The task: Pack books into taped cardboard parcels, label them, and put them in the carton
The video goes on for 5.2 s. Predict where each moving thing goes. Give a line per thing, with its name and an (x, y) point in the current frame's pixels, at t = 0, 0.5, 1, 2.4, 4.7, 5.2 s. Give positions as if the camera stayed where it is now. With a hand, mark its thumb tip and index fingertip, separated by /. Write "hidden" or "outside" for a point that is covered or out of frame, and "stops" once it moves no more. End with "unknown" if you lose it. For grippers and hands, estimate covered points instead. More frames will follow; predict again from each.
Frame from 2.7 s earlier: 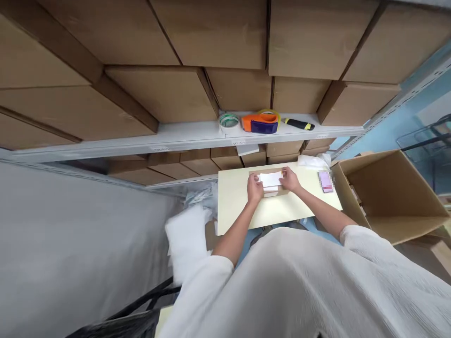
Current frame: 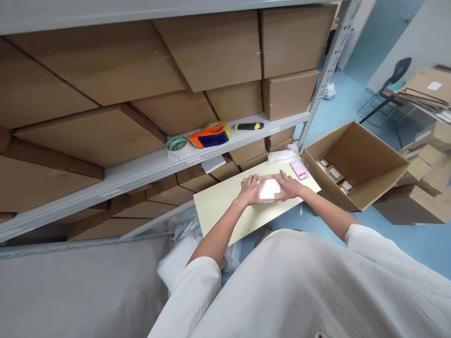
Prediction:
small brown cardboard parcel: (270, 189) (336, 179) (374, 166) (344, 156) (328, 160) (328, 160)
white shipping label: (269, 189) (326, 180) (361, 168) (340, 160) (327, 159) (327, 159)
left hand: (261, 203)/(266, 180) (318, 191)/(327, 172) (352, 179)/(363, 168) (343, 165)/(341, 162) (325, 172)/(324, 168) (323, 170)/(322, 167)
right hand: (281, 202)/(273, 176) (337, 197)/(340, 171) (367, 187)/(383, 167) (343, 168)/(347, 167) unknown

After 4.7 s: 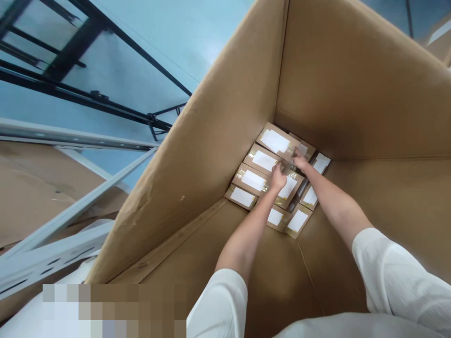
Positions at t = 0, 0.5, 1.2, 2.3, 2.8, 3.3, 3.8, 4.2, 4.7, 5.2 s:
left hand: (285, 174)/(281, 162) (278, 177)/(276, 167) (280, 223)/(278, 201) outside outside outside outside outside outside outside

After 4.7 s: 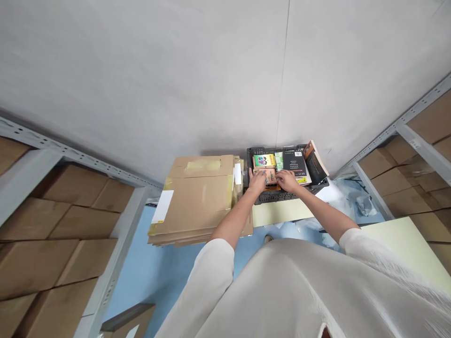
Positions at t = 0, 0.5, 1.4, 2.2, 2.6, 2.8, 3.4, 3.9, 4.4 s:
small peach-pink book: (267, 177) (266, 174) (312, 167) (409, 253) (410, 257) (412, 258) (404, 256) stops
left hand: (264, 182)/(267, 176) (260, 181)/(263, 180) (309, 174)/(314, 171) (408, 249)/(406, 251) (409, 250)/(405, 252) (409, 249)/(406, 252) (398, 247)/(400, 249) (391, 255)/(395, 256) (392, 256)/(397, 257)
right hand: (278, 179)/(274, 178) (274, 179)/(272, 176) (327, 175)/(321, 169) (427, 268)/(417, 262) (425, 272)/(416, 268) (426, 271)/(416, 267) (404, 268)/(403, 261) (403, 265)/(405, 260) (412, 264)/(413, 267)

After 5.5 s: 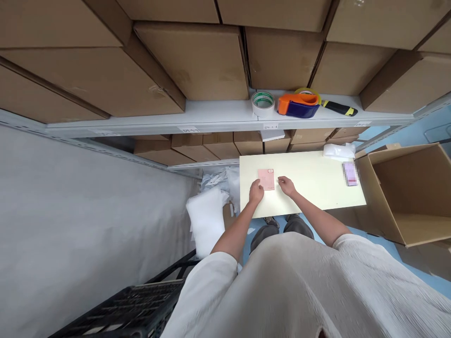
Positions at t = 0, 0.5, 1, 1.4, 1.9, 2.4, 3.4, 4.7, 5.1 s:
small peach-pink book: (266, 179) (269, 178) (279, 176) (267, 178) (267, 178) (260, 174) (249, 167) stops
black and yellow utility knife: (340, 108) (340, 108) (340, 108) (340, 108) (340, 108) (340, 108) (340, 108) (334, 108) (345, 148)
left hand: (261, 186)/(260, 178) (268, 193)/(267, 181) (277, 188)/(277, 181) (261, 178)/(259, 176) (264, 199)/(268, 190) (260, 198)/(261, 186) (253, 193)/(252, 175) (306, 191)/(304, 180) (310, 192)/(310, 183)
right hand: (279, 182)/(276, 179) (275, 186)/(276, 178) (284, 177)/(283, 179) (275, 181)/(274, 183) (277, 202)/(271, 191) (272, 197)/(268, 185) (264, 192)/(259, 175) (339, 115)/(338, 111) (347, 157)/(348, 153)

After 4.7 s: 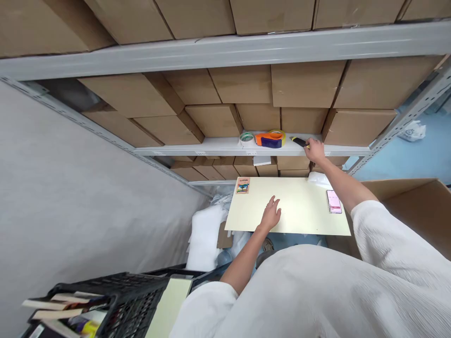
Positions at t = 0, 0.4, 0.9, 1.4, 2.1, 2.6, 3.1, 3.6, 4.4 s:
black and yellow utility knife: (301, 143) (316, 174) (323, 212) stops
orange and blue tape dispenser: (270, 140) (270, 140) (270, 140) (270, 140) (269, 141) (271, 142) (298, 174) (309, 209) (308, 205)
left hand: (279, 209)/(280, 200) (286, 213)/(288, 205) (289, 223)/(292, 215) (286, 220)/(289, 213) (267, 207)/(270, 201) (261, 205)/(265, 200) (275, 210)/(280, 205) (279, 223)/(284, 219) (273, 217)/(278, 212)
right hand: (305, 148)/(306, 145) (317, 181)/(320, 178) (323, 217)/(324, 215) (319, 204)/(318, 203) (273, 148)/(273, 137) (273, 148)/(274, 143) (294, 181)/(298, 179) (305, 215)/(308, 213) (305, 206)/(306, 208)

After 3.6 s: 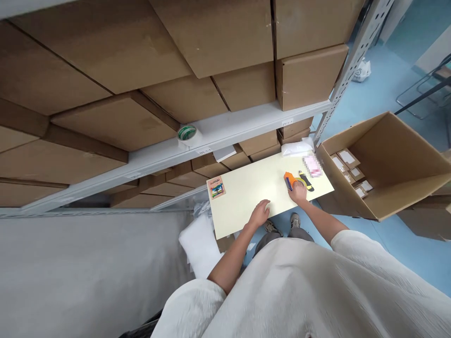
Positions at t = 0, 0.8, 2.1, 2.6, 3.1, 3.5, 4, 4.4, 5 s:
left hand: (267, 209)/(271, 202) (260, 205)/(263, 199) (208, 261)/(202, 254) (194, 267)/(188, 261) (199, 247)/(196, 244) (208, 241)/(205, 238) stops
right hand: (290, 189)/(292, 186) (287, 182)/(288, 183) (204, 231)/(206, 232) (188, 236)/(190, 237) (196, 225)/(196, 224) (199, 225)/(198, 221) (197, 224)/(197, 226) (195, 227)/(196, 228) (193, 226)/(192, 228)

